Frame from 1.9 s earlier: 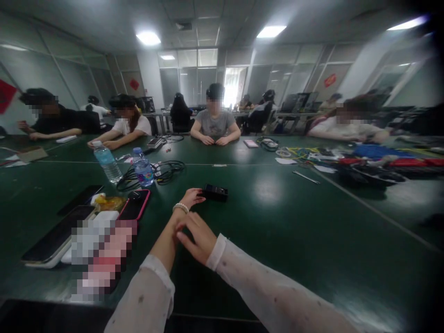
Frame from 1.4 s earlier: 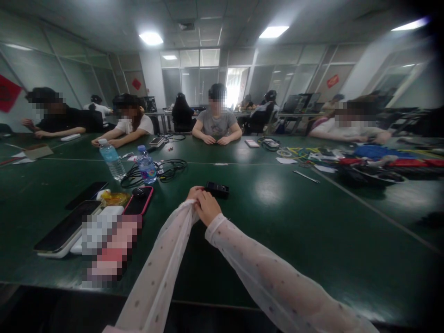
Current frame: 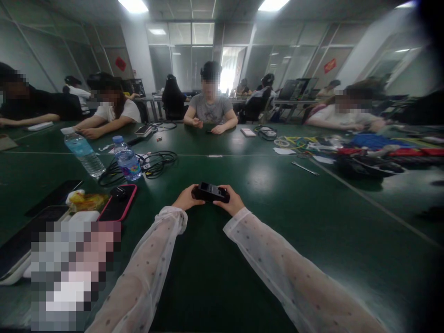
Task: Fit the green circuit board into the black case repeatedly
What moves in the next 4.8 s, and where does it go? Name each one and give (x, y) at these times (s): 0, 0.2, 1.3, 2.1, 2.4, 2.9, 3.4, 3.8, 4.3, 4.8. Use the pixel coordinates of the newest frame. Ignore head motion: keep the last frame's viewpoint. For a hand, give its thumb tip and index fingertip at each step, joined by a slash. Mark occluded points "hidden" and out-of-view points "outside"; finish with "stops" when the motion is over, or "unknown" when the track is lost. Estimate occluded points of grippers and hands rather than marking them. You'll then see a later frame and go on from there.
black plastic case: (212, 193) (211, 192) (218, 187) (223, 187) stops
left hand: (205, 203)/(202, 187) (204, 203)/(202, 187) (204, 200)/(201, 189) (202, 204)/(203, 190) (203, 203)/(203, 190) (206, 201)/(203, 190) (207, 197)/(205, 185) (201, 188)/(199, 188) (191, 188)/(187, 176) (198, 204)/(202, 187)
right hand: (215, 202)/(218, 188) (215, 202)/(219, 188) (220, 196)/(225, 184) (226, 196)/(229, 181) stops

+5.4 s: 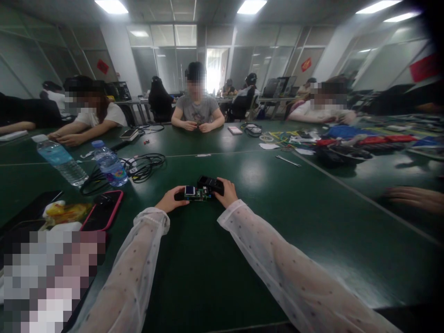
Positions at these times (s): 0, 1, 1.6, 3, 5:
black plastic case: (212, 185) (200, 187) (195, 194) stops
right hand: (216, 192)/(217, 179) (204, 195)/(208, 181) (203, 204)/(204, 188) stops

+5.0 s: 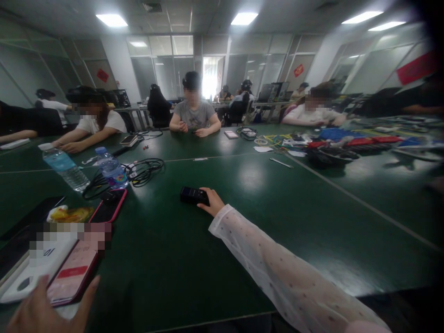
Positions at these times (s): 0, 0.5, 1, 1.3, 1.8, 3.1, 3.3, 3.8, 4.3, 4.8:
black plastic case: (194, 196) (196, 196) (196, 197) (196, 197) (208, 182) (212, 186) stops
right hand: (200, 206)/(201, 189) (201, 207)/(200, 190) (201, 207)/(200, 190) (200, 206)/(201, 190) (210, 191)/(214, 181) (215, 193)/(218, 181) stops

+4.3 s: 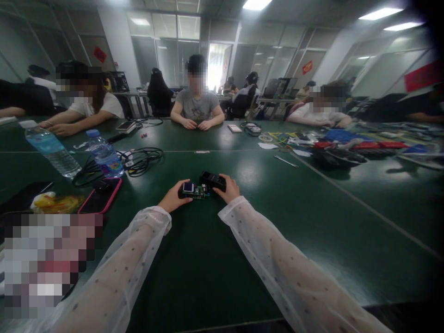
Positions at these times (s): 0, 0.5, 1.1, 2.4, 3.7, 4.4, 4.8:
black plastic case: (213, 181) (213, 181) (213, 181) (213, 181) (197, 187) stops
left hand: (191, 200)/(191, 180) (191, 200)/(190, 180) (192, 199)/(191, 180) (193, 199)/(192, 182) (191, 199)/(183, 172) (192, 199)/(188, 176) (192, 198)/(188, 177)
right hand: (216, 189)/(219, 175) (215, 186)/(217, 175) (215, 187)/(217, 175) (216, 187)/(217, 175) (203, 195)/(203, 180) stops

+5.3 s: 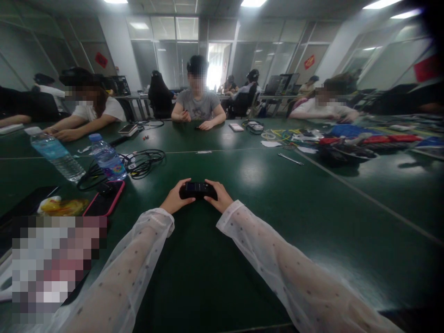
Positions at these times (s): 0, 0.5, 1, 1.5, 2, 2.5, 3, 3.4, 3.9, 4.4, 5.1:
black plastic case: (198, 190) (199, 190) (199, 190) (223, 172) (220, 179) (220, 179) (220, 179) (220, 178) (201, 187) (200, 191) (200, 191)
left hand: (195, 200)/(191, 180) (195, 198)/(192, 182) (196, 200)/(192, 180) (195, 200)/(191, 180) (191, 201)/(186, 188) stops
right hand: (206, 198)/(205, 180) (206, 198)/(206, 180) (206, 198)/(206, 183) (222, 180)/(231, 171) (222, 186)/(228, 175) (222, 186)/(228, 175) (222, 186)/(227, 174) (222, 186)/(227, 174) (206, 195)/(207, 178) (207, 200)/(206, 184) (207, 201)/(206, 184)

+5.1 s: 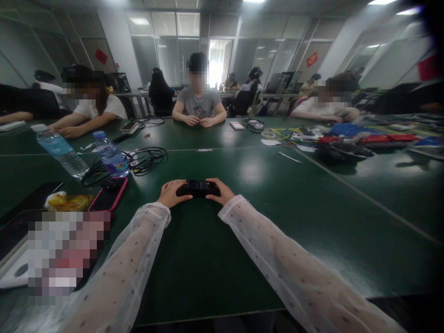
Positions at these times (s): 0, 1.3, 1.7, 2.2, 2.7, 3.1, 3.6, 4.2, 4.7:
black plastic case: (201, 188) (200, 189) (200, 188) (205, 182) (224, 173) (220, 175) (220, 175) (220, 175) (208, 174)
right hand: (207, 197)/(206, 181) (208, 198)/(206, 181) (208, 198)/(206, 180) (209, 191)/(211, 179) (224, 180)/(231, 171) (222, 183)/(227, 172) (223, 183)/(227, 172) (223, 183)/(227, 173) (212, 185)/(216, 171)

